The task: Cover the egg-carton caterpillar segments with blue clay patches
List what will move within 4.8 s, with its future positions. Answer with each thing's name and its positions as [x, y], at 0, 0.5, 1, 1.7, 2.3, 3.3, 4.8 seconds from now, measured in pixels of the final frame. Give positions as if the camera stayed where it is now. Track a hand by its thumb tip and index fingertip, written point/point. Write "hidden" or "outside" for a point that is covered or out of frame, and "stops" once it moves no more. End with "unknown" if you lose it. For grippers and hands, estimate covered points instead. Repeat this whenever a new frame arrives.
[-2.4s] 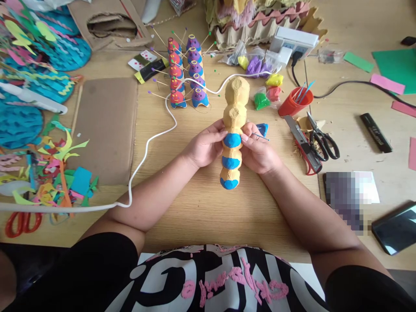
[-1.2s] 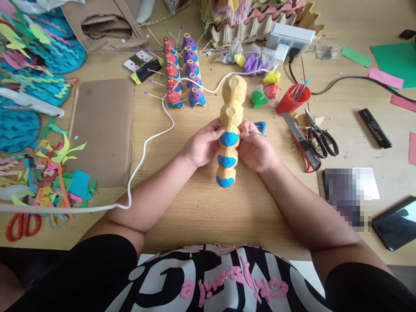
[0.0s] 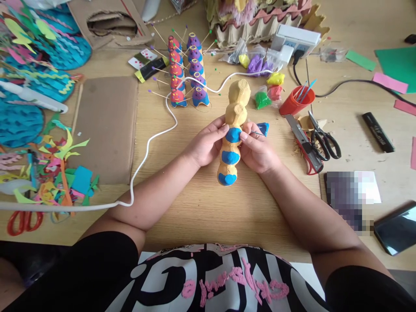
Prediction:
left hand: [232, 122]/[235, 117] [240, 136]/[237, 119] [239, 132]/[237, 123] [237, 131]/[238, 123] [233, 128]/[235, 122] [230, 127]/[232, 126] [232, 127]/[240, 122]
right hand: [240, 131]/[248, 134] [242, 126]/[251, 133] [239, 129]/[249, 133] [240, 131]/[248, 134] [237, 133]/[247, 135] [232, 134]/[244, 137] [242, 128]/[250, 133]

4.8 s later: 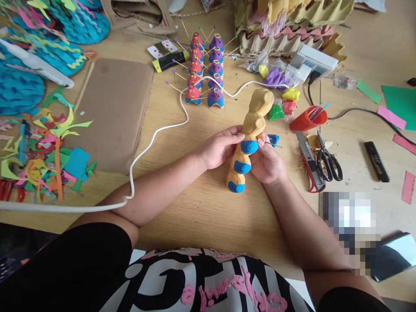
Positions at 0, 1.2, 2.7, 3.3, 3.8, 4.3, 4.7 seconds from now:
left hand: [248, 135]/[254, 131] [249, 141]/[253, 134] [247, 127]/[248, 121] stops

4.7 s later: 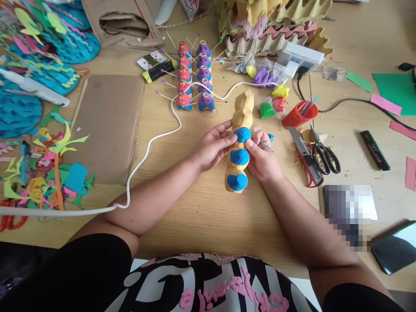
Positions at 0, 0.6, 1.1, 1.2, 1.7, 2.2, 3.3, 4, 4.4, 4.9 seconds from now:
left hand: [239, 134]/[240, 120] [243, 138]/[241, 118] [240, 135]/[230, 111] [240, 135]/[230, 111] [239, 135]/[231, 109] [241, 141]/[231, 112] [242, 140]/[242, 126] [241, 138]/[243, 133] [244, 145]/[242, 133] [244, 142]/[240, 129]
right hand: [246, 139]/[256, 145] [245, 141]/[256, 144] [242, 145]/[254, 144] [242, 144]/[254, 145] [242, 144]/[255, 145] [237, 144]/[254, 148] [247, 142]/[254, 144] [245, 144]/[252, 146] [242, 144]/[249, 146] [244, 141]/[249, 144]

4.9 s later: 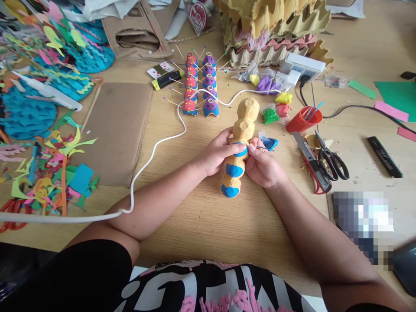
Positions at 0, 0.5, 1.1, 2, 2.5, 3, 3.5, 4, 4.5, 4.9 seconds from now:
left hand: [249, 145]/[244, 133] [251, 151]/[247, 136] [244, 137]/[248, 134] [242, 134]/[246, 134] [246, 136]/[249, 133] [246, 144]/[248, 133] [247, 145]/[247, 133] [248, 146]/[248, 134] [243, 135]/[243, 132] [240, 130]/[244, 127]

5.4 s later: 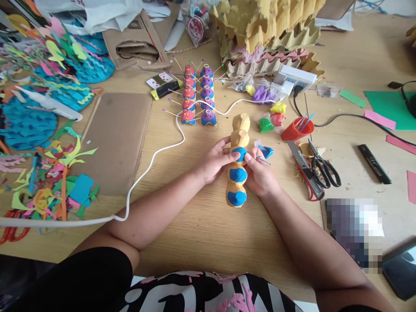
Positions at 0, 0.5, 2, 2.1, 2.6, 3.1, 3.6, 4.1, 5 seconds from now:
left hand: [243, 153]/[240, 138] [243, 153]/[242, 142] [243, 154]/[241, 133] [242, 153]/[241, 133] [242, 153]/[242, 133] [242, 152]/[243, 136] [246, 159]/[245, 138] [245, 162]/[247, 140] [241, 154]/[242, 148]

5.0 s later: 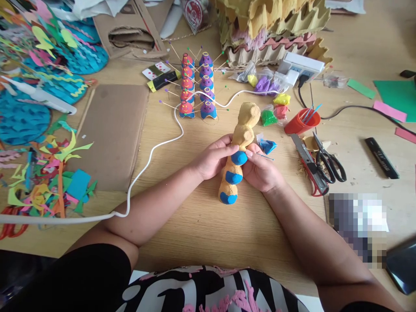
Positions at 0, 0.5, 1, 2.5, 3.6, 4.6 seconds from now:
left hand: [243, 148]/[244, 142] [245, 152]/[244, 143] [240, 137]/[239, 139] [241, 141]/[240, 139] [242, 142]/[240, 135] [244, 144]/[241, 141]

